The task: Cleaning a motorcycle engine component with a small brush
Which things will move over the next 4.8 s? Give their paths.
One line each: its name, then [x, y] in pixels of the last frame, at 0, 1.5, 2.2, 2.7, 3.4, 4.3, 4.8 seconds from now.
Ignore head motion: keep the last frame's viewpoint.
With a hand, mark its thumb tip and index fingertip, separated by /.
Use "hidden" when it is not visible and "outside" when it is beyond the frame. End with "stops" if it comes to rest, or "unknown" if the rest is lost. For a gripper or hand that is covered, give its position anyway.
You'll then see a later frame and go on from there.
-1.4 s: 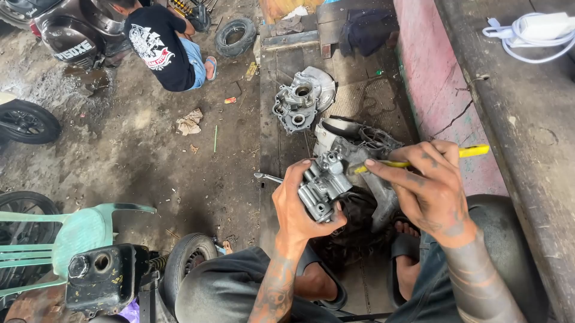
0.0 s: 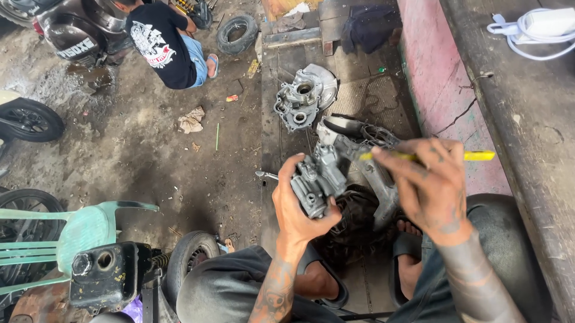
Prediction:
silver metal carburetor: [319, 180] [317, 212] [315, 217] [321, 209] [332, 188] [282, 172] [177, 136]
small yellow brush: [420, 156] [411, 170] [399, 174] [441, 181] [376, 191] [437, 137] [462, 113]
left hand: [329, 202]/[301, 158] [304, 229]/[316, 177] [297, 232]/[323, 186] [316, 234]/[323, 177] [345, 203]/[321, 171] [304, 195]/[263, 154] [201, 155]/[146, 115]
right hand: [392, 162]/[377, 151] [393, 183]/[371, 181] [384, 185]/[361, 177] [411, 186]/[386, 170] [373, 205]/[355, 176] [445, 141]/[447, 113] [459, 90]/[461, 56]

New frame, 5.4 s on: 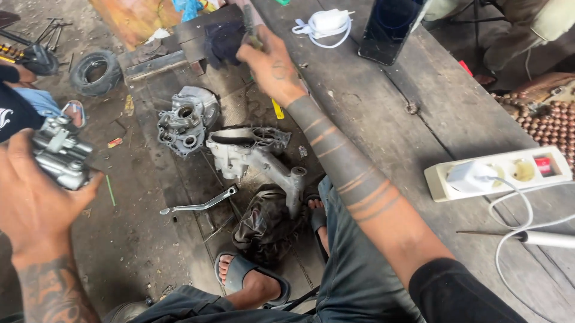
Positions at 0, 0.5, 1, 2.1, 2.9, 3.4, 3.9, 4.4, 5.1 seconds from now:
silver metal carburetor: [61, 153] [46, 162] [133, 174] [193, 204] [195, 206] [203, 210] [210, 206] [192, 210] [191, 219]
small yellow brush: [261, 63] [257, 56] [265, 139] [260, 155] [259, 178] [261, 176] [277, 174] [272, 156] [261, 153]
left hand: [95, 170]/[26, 133] [81, 175]/[60, 167] [145, 188]/[117, 177] [185, 222]/[183, 184] [206, 224]/[178, 186] [216, 226]/[187, 188] [227, 218]/[191, 184] [202, 224]/[175, 188] [190, 238]/[185, 194]
right hand: [238, 52]/[243, 49] [242, 51]/[250, 54] [266, 134]/[260, 137] [237, 172]/[238, 166] [236, 192]/[229, 183] [242, 191]/[231, 183] [252, 187]/[242, 182] [250, 172]/[242, 165] [246, 169]/[238, 166]

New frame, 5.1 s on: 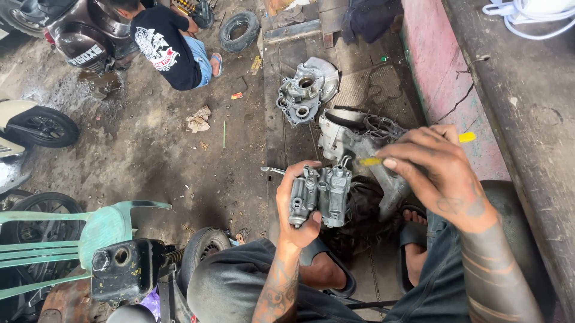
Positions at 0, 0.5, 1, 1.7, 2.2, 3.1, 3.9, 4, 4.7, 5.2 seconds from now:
silver metal carburetor: [320, 195] [316, 195] [321, 190] [328, 194] [310, 198] [317, 207] [309, 210] [310, 213] [310, 210] [316, 213]
small yellow brush: [413, 151] [408, 158] [404, 176] [404, 181] [392, 177] [401, 190] [378, 175] [395, 160] [385, 159] [381, 178]
left hand: [319, 214]/[317, 167] [317, 213]/[312, 167] [332, 206]/[309, 165] [338, 207]/[314, 169] [319, 212]/[297, 171] [319, 227]/[298, 189] [292, 220]/[305, 182] [292, 223]/[310, 185] [289, 215]/[305, 178] [295, 212]/[319, 180]
right hand: [389, 162]/[379, 156] [384, 174]/[375, 170] [372, 176]/[365, 163] [370, 183]/[360, 173] [368, 191]/[353, 178] [372, 193]/[361, 181] [362, 196]/[348, 186] [370, 173]/[358, 166] [361, 182]/[348, 169] [366, 198]/[354, 193]

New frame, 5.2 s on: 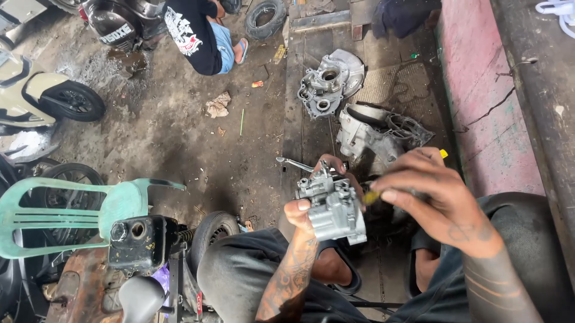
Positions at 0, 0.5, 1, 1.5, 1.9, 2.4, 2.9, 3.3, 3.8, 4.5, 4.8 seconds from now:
silver metal carburetor: [332, 206] [317, 198] [317, 208] [314, 210] [317, 207] [327, 200] [327, 148] [325, 155] [338, 158] [324, 158] [317, 196]
small yellow brush: [404, 178] [391, 185] [388, 195] [415, 196] [421, 180] [432, 169] [374, 191] [373, 186] [395, 195] [374, 190] [376, 203]
left hand: [311, 203]/[338, 174] [299, 188]/[322, 166] [296, 196]/[311, 179] [296, 200]/[324, 171] [297, 199]/[326, 158] [308, 195]/[331, 149] [325, 165]/[310, 137] [343, 173]/[305, 138] [357, 180]/[313, 144] [336, 181]/[291, 147] [344, 214]/[283, 197]
right hand: [385, 196]/[373, 190] [383, 184]/[373, 175] [382, 196]/[371, 187] [370, 202]/[363, 192] [376, 201]/[370, 187] [391, 178]/[388, 170] [378, 201]/[364, 180] [371, 193]/[359, 177] [376, 190]/[359, 168] [354, 184]/[345, 170] [366, 211]/[373, 195]

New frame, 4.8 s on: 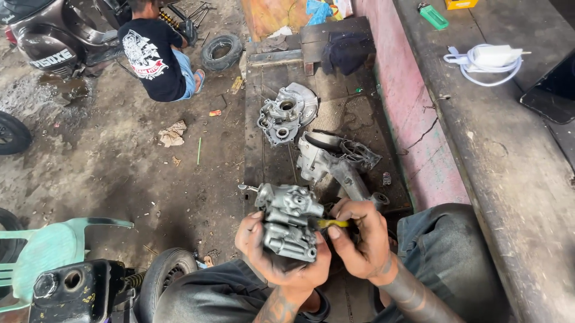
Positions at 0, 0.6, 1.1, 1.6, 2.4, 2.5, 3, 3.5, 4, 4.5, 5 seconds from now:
silver metal carburetor: [289, 221] [325, 201] [337, 198] [290, 192] [302, 201] [301, 201] [301, 201] [299, 204] [304, 204] [314, 192] [317, 171]
small yellow brush: [343, 223] [354, 197] [359, 202] [363, 207] [360, 219] [358, 216] [358, 212] [350, 216] [360, 215] [372, 219] [362, 185]
left hand: [316, 236]/[257, 224] [340, 233]/[331, 213] [300, 199]/[274, 171] [263, 178]/[290, 167] [278, 188]/[304, 176] [279, 187]/[305, 179] [284, 186]/[310, 180] [282, 189]/[308, 183] [282, 187]/[305, 185] [289, 172]/[312, 173] [297, 151]/[311, 160]
right hand: [335, 232]/[340, 216] [330, 242]/[333, 182] [335, 228]/[358, 169] [359, 196]/[374, 173] [346, 221]/[327, 204] [341, 221]/[329, 207] [332, 216]/[327, 202] [333, 218]/[317, 205] [338, 216]/[323, 213] [343, 209]/[337, 215] [370, 186]/[342, 178]

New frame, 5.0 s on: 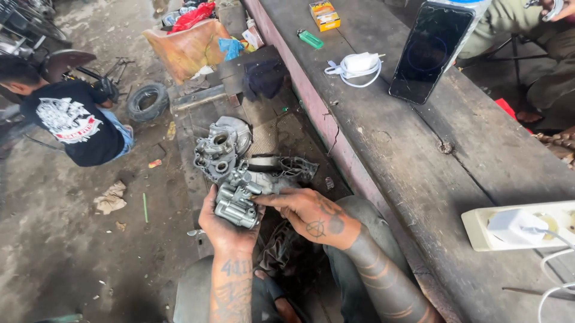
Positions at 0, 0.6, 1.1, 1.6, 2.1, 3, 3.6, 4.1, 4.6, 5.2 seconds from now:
silver metal carburetor: [238, 199] [227, 206] [246, 187] [246, 195] [246, 197] [246, 194] [247, 194] [244, 191] [248, 191] [233, 202]
small yellow brush: [274, 202] [255, 212] [270, 191] [271, 205] [277, 206] [271, 201] [270, 197] [275, 195] [268, 196] [275, 207]
left hand: [213, 186]/[229, 191] [196, 192]/[220, 182] [218, 176]/[244, 170] [224, 181]/[245, 173] [216, 184]/[238, 173] [206, 184]/[233, 171] [209, 186]/[246, 174] [207, 185]/[238, 171] [224, 192]/[239, 176] [210, 197]/[229, 182]
right hand: [281, 201]/[256, 201] [259, 220]/[260, 219] [281, 195]/[281, 199] [281, 204]/[282, 210] [285, 209]/[286, 211] [279, 204]/[279, 207] [280, 201]/[281, 202] [286, 201]/[282, 199] [278, 202]/[276, 198] [285, 211]/[282, 207]

